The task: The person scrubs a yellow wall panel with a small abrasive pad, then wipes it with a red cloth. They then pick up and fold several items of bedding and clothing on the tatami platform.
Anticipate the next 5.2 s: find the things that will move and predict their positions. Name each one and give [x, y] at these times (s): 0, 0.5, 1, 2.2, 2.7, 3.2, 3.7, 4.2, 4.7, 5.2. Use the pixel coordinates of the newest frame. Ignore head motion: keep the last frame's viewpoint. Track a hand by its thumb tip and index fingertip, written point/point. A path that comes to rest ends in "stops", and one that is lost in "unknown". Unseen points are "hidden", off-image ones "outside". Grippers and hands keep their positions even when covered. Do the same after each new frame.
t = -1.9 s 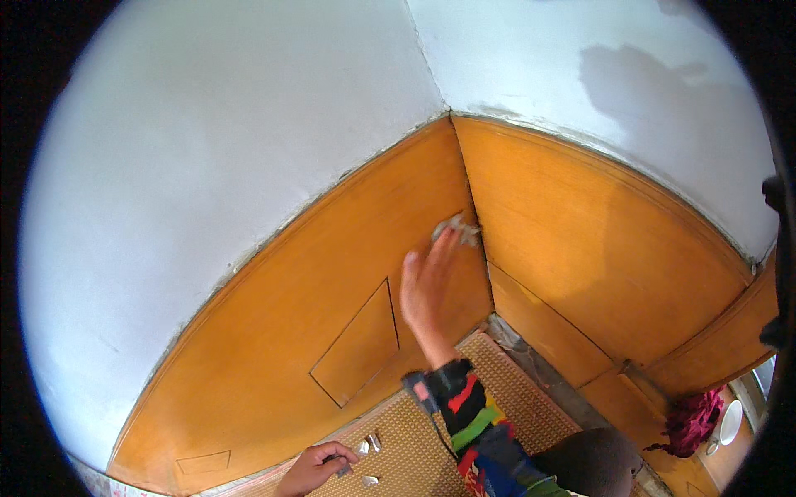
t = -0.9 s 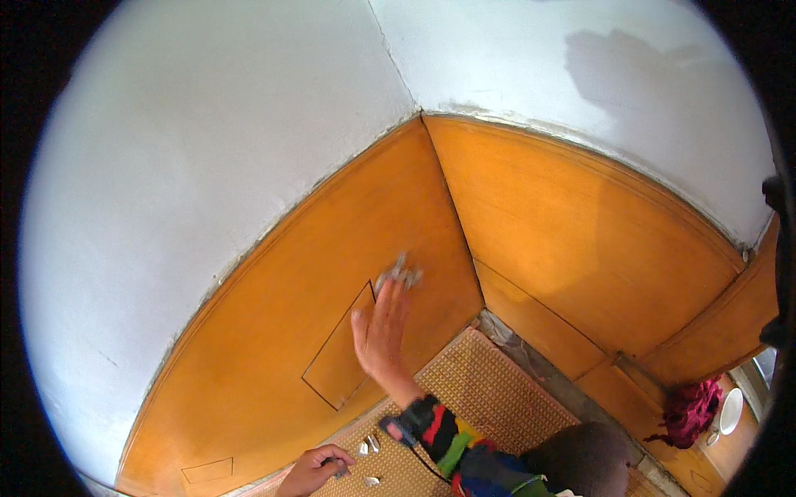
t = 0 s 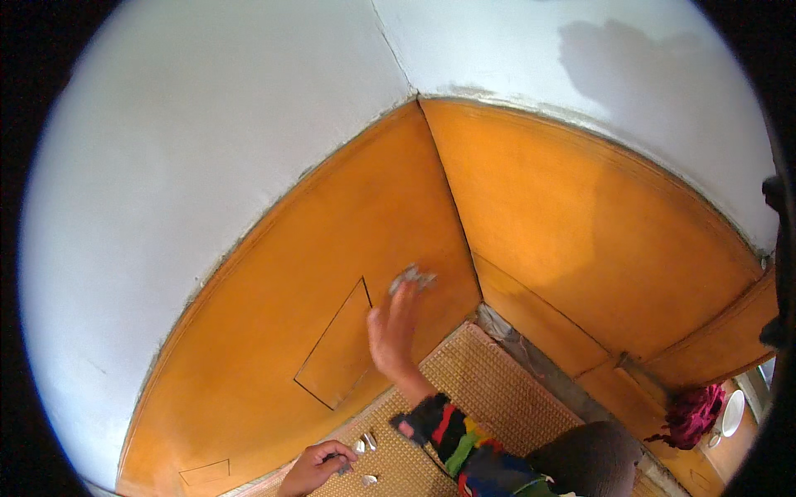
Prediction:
crumpled grey scrubbing rag: [412, 280] [452, 279] [459, 295] [431, 319] [451, 289] [403, 293] [323, 344] [273, 427] [264, 437] [239, 433]
small grey rag wad: [342, 465] [341, 468] [341, 466] [347, 464] [345, 462] [343, 449] [323, 430] [302, 419] [279, 405] [304, 404]
left hand: [344, 461]/[351, 460] [343, 462]/[350, 462] [345, 462]/[351, 462] [350, 461]/[357, 459] [349, 460]/[356, 458] [345, 442]/[352, 437] [311, 423]/[323, 408] [247, 427]/[254, 406] [246, 433]/[261, 406] [219, 432]/[230, 404]
right hand: [375, 307]/[407, 283] [421, 300]/[447, 288] [429, 302]/[458, 296] [398, 335]/[430, 322] [420, 296]/[450, 291] [363, 318]/[397, 286] [338, 362]/[333, 347] [297, 429]/[277, 397] [287, 406]/[265, 381] [306, 396]/[296, 384]

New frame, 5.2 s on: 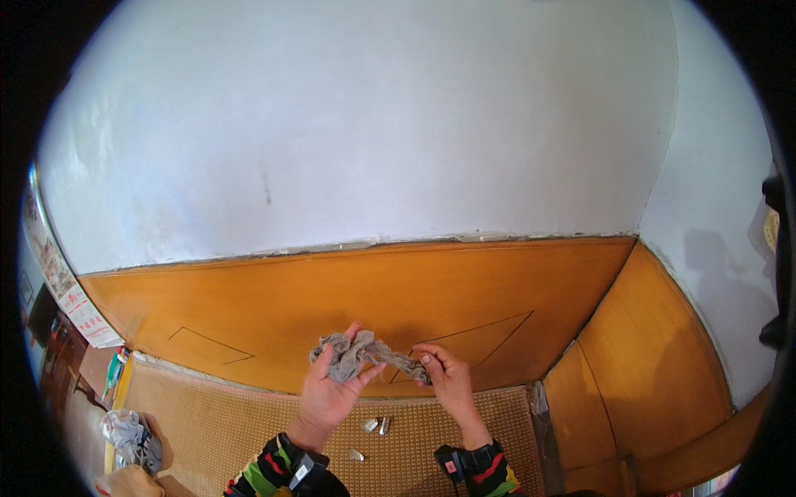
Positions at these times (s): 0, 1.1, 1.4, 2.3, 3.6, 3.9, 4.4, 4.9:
crumpled grey scrubbing rag: [345, 354] [369, 373] [379, 375] [355, 371] stops
small grey rag wad: [410, 367] [516, 270] [609, 261] [469, 275] [596, 288] [498, 297] [535, 300] [588, 291]
left hand: [325, 341]/[355, 325] [362, 359]/[385, 357] [370, 362]/[392, 361] [343, 356]/[362, 360] [346, 359]/[365, 363] [343, 359]/[362, 361] stops
right hand: [419, 361]/[415, 348] [521, 264]/[525, 255] [621, 255]/[624, 250] [463, 295]/[461, 277] [595, 296]/[603, 286] [493, 315]/[499, 302] [535, 309]/[542, 298] [584, 298]/[598, 286]

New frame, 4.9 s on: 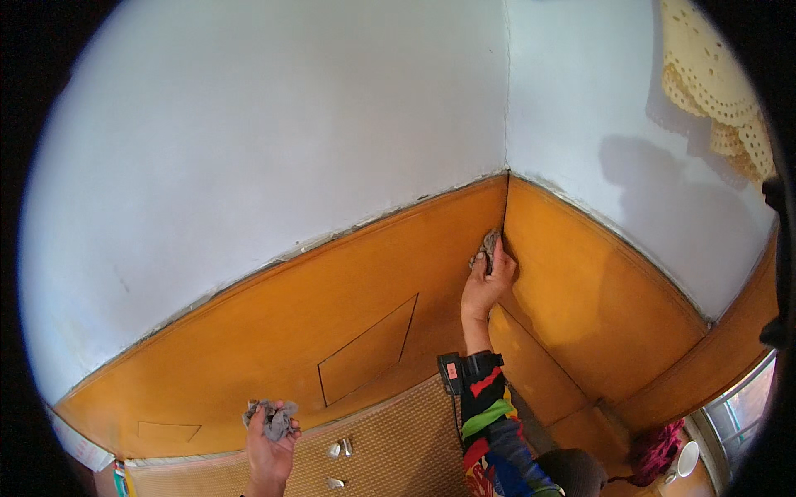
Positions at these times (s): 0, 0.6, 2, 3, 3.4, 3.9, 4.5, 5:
crumpled grey scrubbing rag: [272, 419] [270, 418] [284, 422] [285, 420] [291, 424] [282, 428] [293, 426] [290, 423]
small grey rag wad: [486, 250] [316, 358] [482, 285] [439, 307] [475, 289] [423, 336] [332, 391] [480, 316]
left hand: [256, 408]/[273, 405] [254, 408]/[271, 405] [270, 410]/[285, 409] [274, 408]/[287, 408] [278, 411]/[293, 412] [269, 416]/[284, 417] [281, 413]/[297, 416] [277, 411]/[291, 413]
right hand: [485, 259]/[495, 241] [330, 366]/[319, 353] [482, 290]/[489, 276] [435, 313]/[441, 302] [473, 299]/[484, 286] [425, 341]/[432, 328] [335, 397]/[340, 387] [483, 319]/[489, 312]

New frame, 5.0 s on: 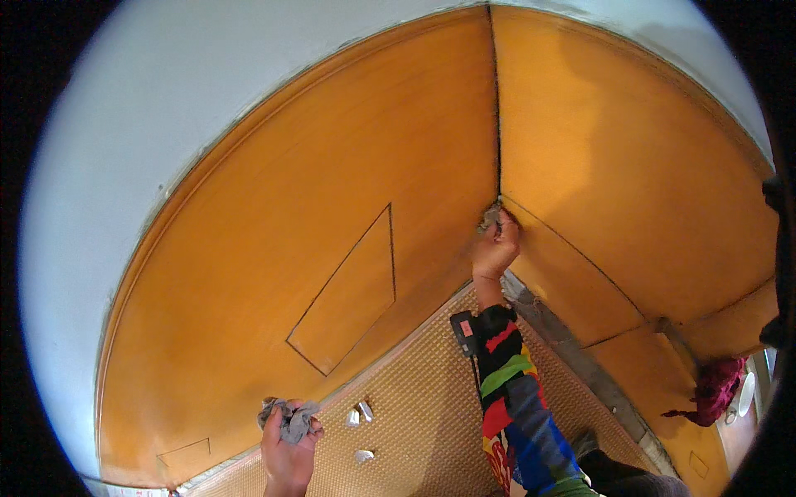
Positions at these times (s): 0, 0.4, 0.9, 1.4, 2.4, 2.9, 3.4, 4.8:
crumpled grey scrubbing rag: [290, 419] [283, 423] [285, 423] [291, 421] [287, 424] [290, 425] [281, 435] [294, 429]
small grey rag wad: [491, 219] [416, 303] [339, 366] [488, 211] [429, 281] [432, 289] [479, 249] [484, 258]
left hand: [271, 409]/[287, 406] [265, 414]/[277, 409] [267, 413]/[285, 410] [272, 410]/[290, 409] [268, 414]/[287, 412] [271, 415]/[290, 413] [263, 426]/[280, 422] [276, 422]/[289, 415]
right hand: [495, 222]/[501, 212] [420, 307]/[421, 299] [346, 366]/[349, 360] [487, 215]/[494, 207] [428, 286]/[433, 274] [437, 290]/[440, 281] [489, 250]/[488, 246] [493, 252]/[494, 248]

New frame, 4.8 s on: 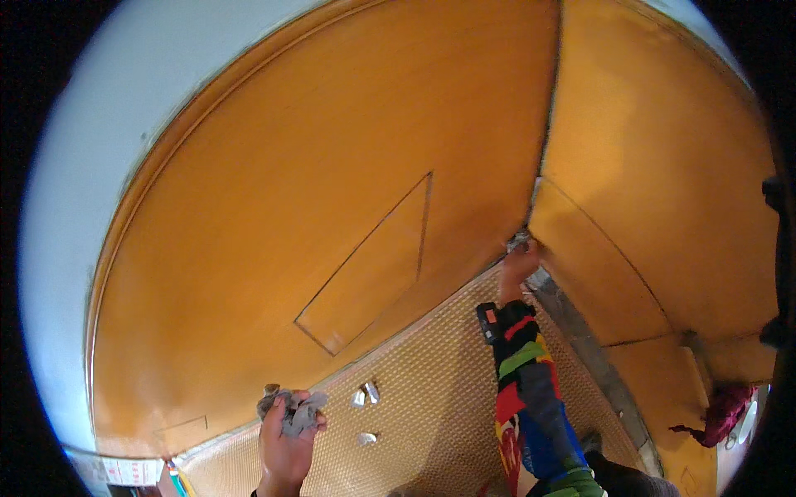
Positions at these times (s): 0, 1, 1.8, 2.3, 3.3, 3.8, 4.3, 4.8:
crumpled grey scrubbing rag: [294, 410] [292, 412] [295, 409] [306, 404] [411, 419] [286, 419] [229, 422] [235, 422]
small grey rag wad: [519, 241] [342, 372] [516, 249] [406, 310] hidden hidden hidden hidden
red cloth: [725, 414] [725, 414] [725, 414] [725, 414] [728, 422] [549, 445] [174, 302] [516, 105]
left hand: [274, 400]/[290, 393] [272, 403]/[294, 401] [274, 398]/[296, 393] [293, 393]/[312, 389] [405, 403]/[426, 398] [274, 409]/[288, 397] [214, 415]/[218, 405] [223, 414]/[231, 406]
right hand: [529, 237]/[531, 233] [342, 374]/[345, 373] [519, 248]/[519, 247] [411, 314]/[414, 303] unknown

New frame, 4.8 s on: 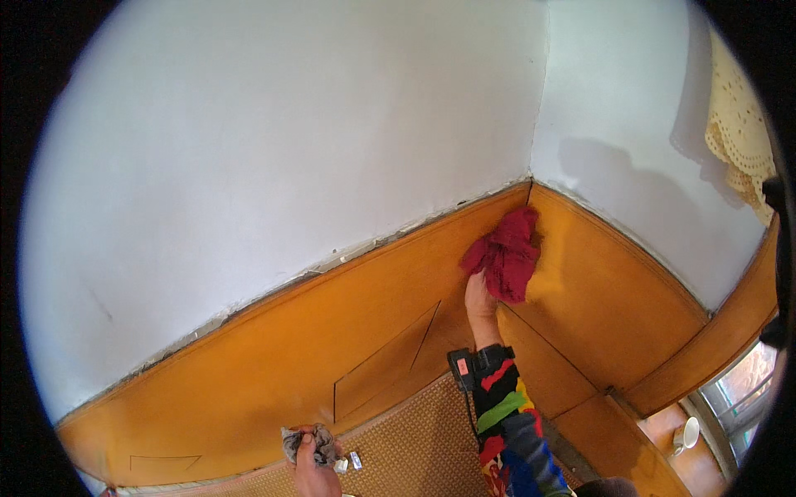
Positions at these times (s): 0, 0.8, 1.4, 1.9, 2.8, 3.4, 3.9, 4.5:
crumpled grey scrubbing rag: [311, 445] [301, 455] [301, 461] [310, 464] [293, 468] [282, 472] [282, 477] [290, 473]
red cloth: [506, 253] [312, 380] [481, 333] [466, 337] [443, 382] [322, 442] [453, 345] [350, 407]
left hand: [302, 437]/[306, 432] [291, 448]/[293, 440] [288, 453]/[292, 447] [301, 456]/[304, 451] [280, 459]/[284, 451] [272, 464]/[276, 456] [277, 471]/[278, 461] [286, 469]/[286, 460]
right hand: [474, 264]/[486, 250] [320, 394]/[300, 380] [460, 333]/[464, 332] [444, 347]/[450, 335] [438, 373]/[439, 368] [331, 425]/[316, 418] [439, 343]/[434, 341] [326, 419]/[330, 406]

